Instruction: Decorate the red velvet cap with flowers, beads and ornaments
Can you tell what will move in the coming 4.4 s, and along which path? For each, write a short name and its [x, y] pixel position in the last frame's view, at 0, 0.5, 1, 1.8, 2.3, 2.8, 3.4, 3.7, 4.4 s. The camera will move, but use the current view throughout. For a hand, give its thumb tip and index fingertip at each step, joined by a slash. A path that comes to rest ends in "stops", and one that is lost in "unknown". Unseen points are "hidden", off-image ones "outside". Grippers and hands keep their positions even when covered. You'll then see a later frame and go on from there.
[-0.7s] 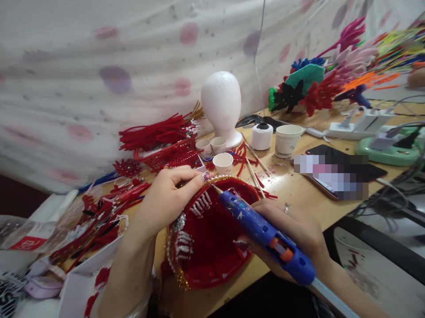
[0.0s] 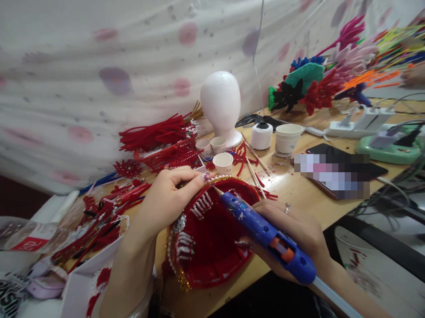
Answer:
blue hot glue gun: [267, 235] [266, 235] [268, 232] [270, 233] [259, 242] [307, 225] [304, 180] stops
left hand: [209, 176]/[205, 195] [209, 176]/[206, 195] [209, 176]/[206, 194] [209, 176]/[206, 195] [207, 177]/[204, 195] [207, 177]/[206, 191] [207, 176]/[208, 187] [207, 176]/[204, 190] [205, 173]/[207, 190]
right hand: [242, 235]/[248, 225] [241, 233]/[245, 225] [242, 231]/[248, 224] [243, 231]/[248, 224] [240, 235]/[243, 229] [269, 216]/[274, 210] [292, 188]/[311, 195] [277, 210]/[274, 214] [219, 185]/[214, 191]

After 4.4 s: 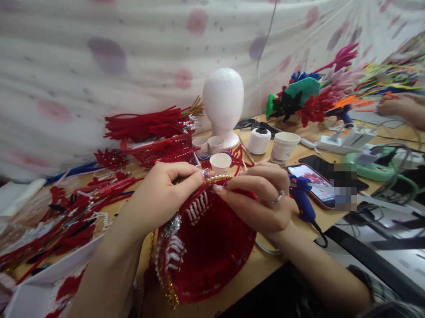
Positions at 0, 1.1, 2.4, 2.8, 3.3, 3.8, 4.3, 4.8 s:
red velvet cap with bead trim: [207, 237] [206, 235] [216, 234] [215, 234] [214, 234] [214, 232] [217, 240] [215, 239]
left hand: [208, 172]/[208, 192] [207, 171]/[201, 192] [207, 171]/[208, 184] [208, 171]/[209, 184] [207, 172]/[210, 180] [207, 171]/[209, 178] [211, 175]/[212, 181] [211, 175]/[208, 187]
right hand: [221, 187]/[217, 194] [214, 183]/[213, 193] [215, 184]/[216, 186] [214, 182]/[217, 188] [218, 191]/[210, 188] [221, 188]/[210, 182] [220, 184]/[212, 166] [214, 185]/[206, 174]

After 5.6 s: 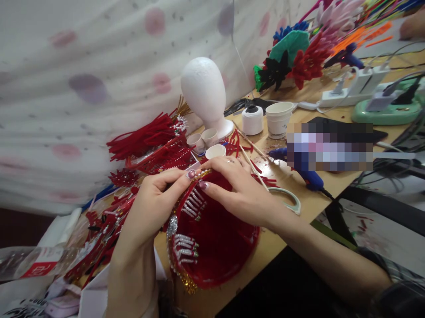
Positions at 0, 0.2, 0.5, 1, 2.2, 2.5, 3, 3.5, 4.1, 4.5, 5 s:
red velvet cap with bead trim: [214, 230] [214, 230] [213, 229] [211, 225] [205, 226] [206, 226] [207, 226] [206, 225] [208, 224] [210, 227] [210, 227]
left hand: [196, 174]/[200, 186] [198, 174]/[198, 188] [192, 174]/[200, 178] [180, 191]/[189, 180] [183, 184]/[188, 172] [185, 185]/[189, 172] [186, 182]/[191, 171] [184, 182]/[189, 172] [183, 182]/[187, 171] [185, 182]/[191, 172] [185, 183]/[190, 173]
right hand: [201, 184]/[197, 175] [201, 183]/[196, 176] [202, 183]/[194, 173] [203, 179]/[193, 179] [198, 180]/[187, 184] [202, 179]/[189, 185] [205, 179]/[191, 183] [202, 180]/[187, 180] [199, 179]/[190, 177] [206, 184]/[195, 182] [206, 183]/[194, 181]

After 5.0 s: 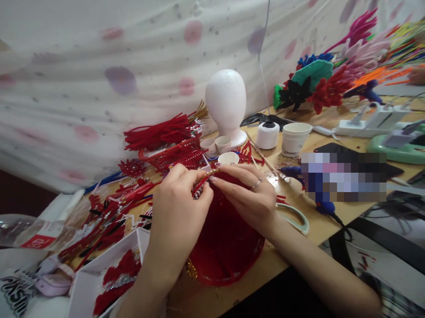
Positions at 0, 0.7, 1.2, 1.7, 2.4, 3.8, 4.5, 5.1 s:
right hand: [224, 186]/[213, 182] [219, 178]/[211, 179] [224, 182]/[211, 179] [222, 184]/[210, 180] [221, 180]/[211, 180] [214, 177]/[208, 168] [211, 173]/[206, 169] [211, 172]/[205, 168]

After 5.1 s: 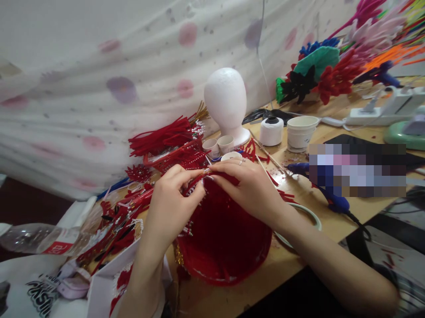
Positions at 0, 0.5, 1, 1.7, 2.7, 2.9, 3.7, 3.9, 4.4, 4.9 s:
blue hot glue gun: [323, 177] [323, 177] [323, 177] [356, 176] [264, 208] stops
right hand: [212, 176]/[206, 171] [229, 172]/[207, 167] [326, 191]/[354, 208] [321, 178]/[321, 178] [246, 209]/[259, 210] [247, 208]/[261, 209] [240, 213]/[256, 208] [241, 212]/[252, 203] [241, 211]/[254, 206] [244, 209]/[254, 205]

